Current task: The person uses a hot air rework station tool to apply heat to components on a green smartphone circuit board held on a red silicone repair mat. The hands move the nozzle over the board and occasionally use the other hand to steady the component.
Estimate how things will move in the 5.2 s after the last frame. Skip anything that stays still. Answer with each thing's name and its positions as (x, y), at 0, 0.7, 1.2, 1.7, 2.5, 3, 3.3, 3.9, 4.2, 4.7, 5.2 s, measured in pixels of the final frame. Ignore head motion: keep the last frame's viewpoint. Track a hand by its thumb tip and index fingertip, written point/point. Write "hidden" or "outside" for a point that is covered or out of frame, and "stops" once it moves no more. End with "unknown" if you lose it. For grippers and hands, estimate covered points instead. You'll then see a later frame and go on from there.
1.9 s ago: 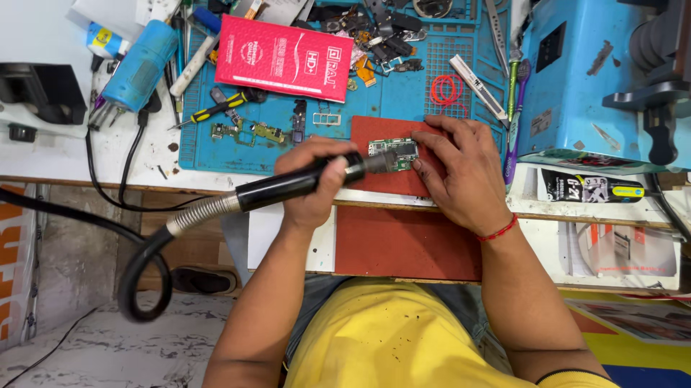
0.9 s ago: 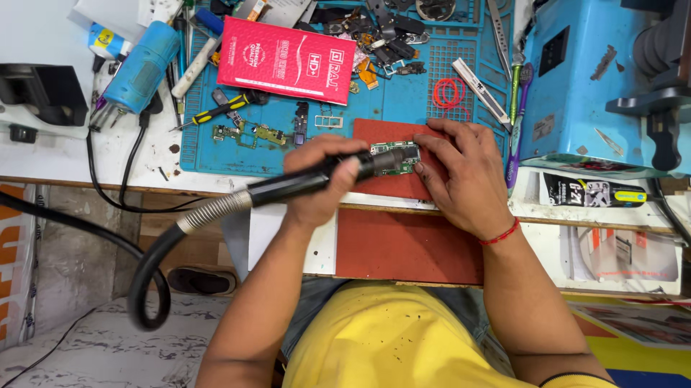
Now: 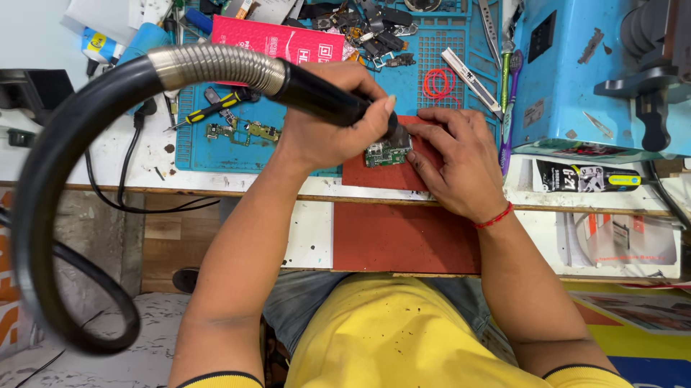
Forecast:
black hot air gun with hose: (318, 97) (321, 105) (327, 99) (316, 92) (324, 96) (324, 98) (310, 120) (284, 156) (286, 155) (283, 151) (280, 155)
left hand: (392, 102)/(378, 106) (391, 108)/(378, 112) (393, 111)/(378, 115) (384, 94)/(369, 102) (393, 100)/(379, 107) (390, 103)/(378, 108) (376, 115)/(367, 118) (331, 138)/(337, 134) (332, 131)/(334, 125) (328, 127)/(331, 120) (327, 130)/(331, 120)

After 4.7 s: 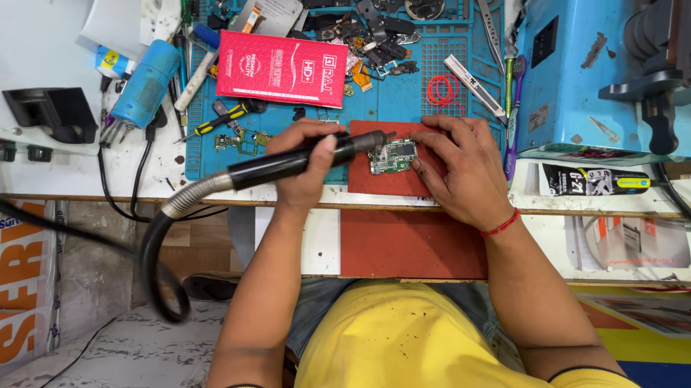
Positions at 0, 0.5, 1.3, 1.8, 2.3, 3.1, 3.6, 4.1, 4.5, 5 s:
black hot air gun with hose: (289, 163) (287, 167) (286, 174) (291, 175) (290, 177) (291, 188) (287, 187) (288, 184) (295, 190) (294, 185)
left hand: (332, 139)/(335, 132) (331, 142)/(335, 132) (334, 156)/(339, 145) (340, 158)/(345, 146) (338, 157)/(341, 145) (332, 164)/(334, 147) (332, 159)/(336, 146) (327, 154)/(331, 141) (344, 168)/(346, 154) (345, 162)/(346, 151)

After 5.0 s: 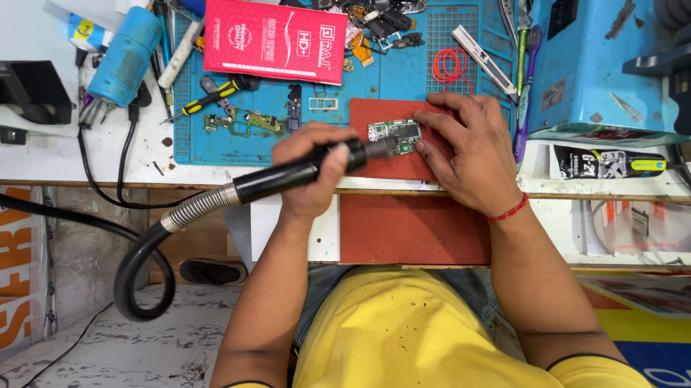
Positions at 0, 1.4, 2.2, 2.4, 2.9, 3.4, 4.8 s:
left hand: (345, 148)/(346, 136) (347, 154)/(349, 140) (328, 141)/(330, 128) (330, 142)/(335, 132) (327, 142)/(331, 129) (331, 140)/(334, 130) (345, 157)/(348, 144)

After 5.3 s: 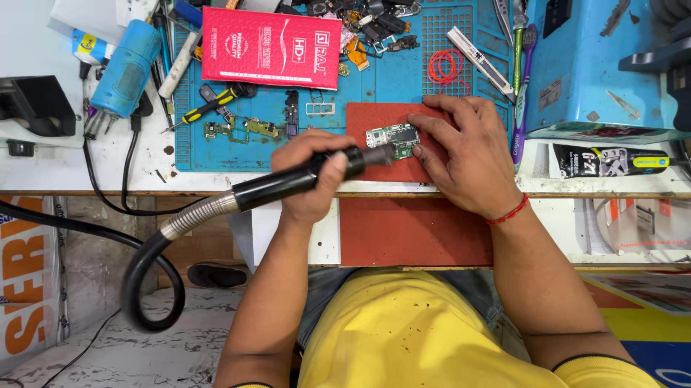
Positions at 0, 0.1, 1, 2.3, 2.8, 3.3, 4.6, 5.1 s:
left hand: (344, 157)/(345, 144) (332, 145)/(333, 133) (333, 145)/(336, 135) (334, 144)/(336, 131) (341, 153)/(344, 137) (343, 156)/(343, 139) (331, 144)/(333, 130) (337, 152)/(339, 138)

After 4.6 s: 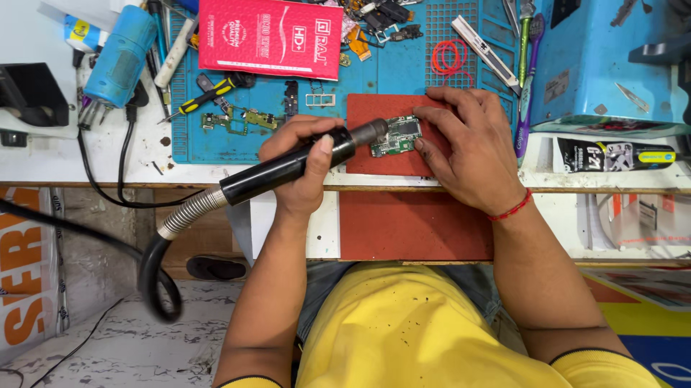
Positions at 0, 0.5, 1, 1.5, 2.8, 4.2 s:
left hand: (330, 140)/(332, 126) (336, 148)/(338, 134) (337, 153)/(341, 140) (339, 157)/(342, 142) (329, 145)/(329, 130) (320, 138)/(324, 124)

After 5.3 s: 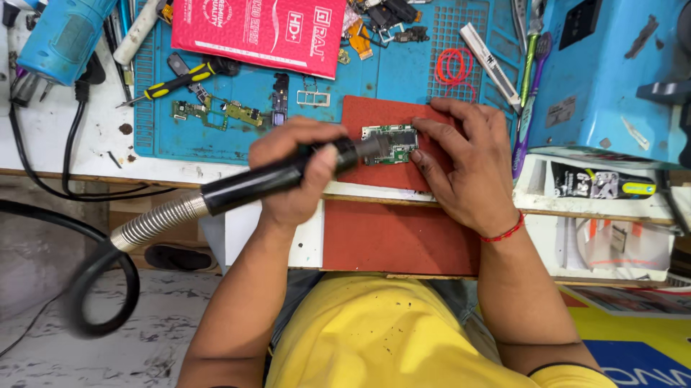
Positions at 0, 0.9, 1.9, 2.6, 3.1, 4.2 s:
left hand: (334, 150)/(333, 136) (339, 155)/(340, 137) (337, 152)/(338, 135) (337, 146)/(340, 131) (336, 137)/(336, 121) (337, 141)/(337, 126)

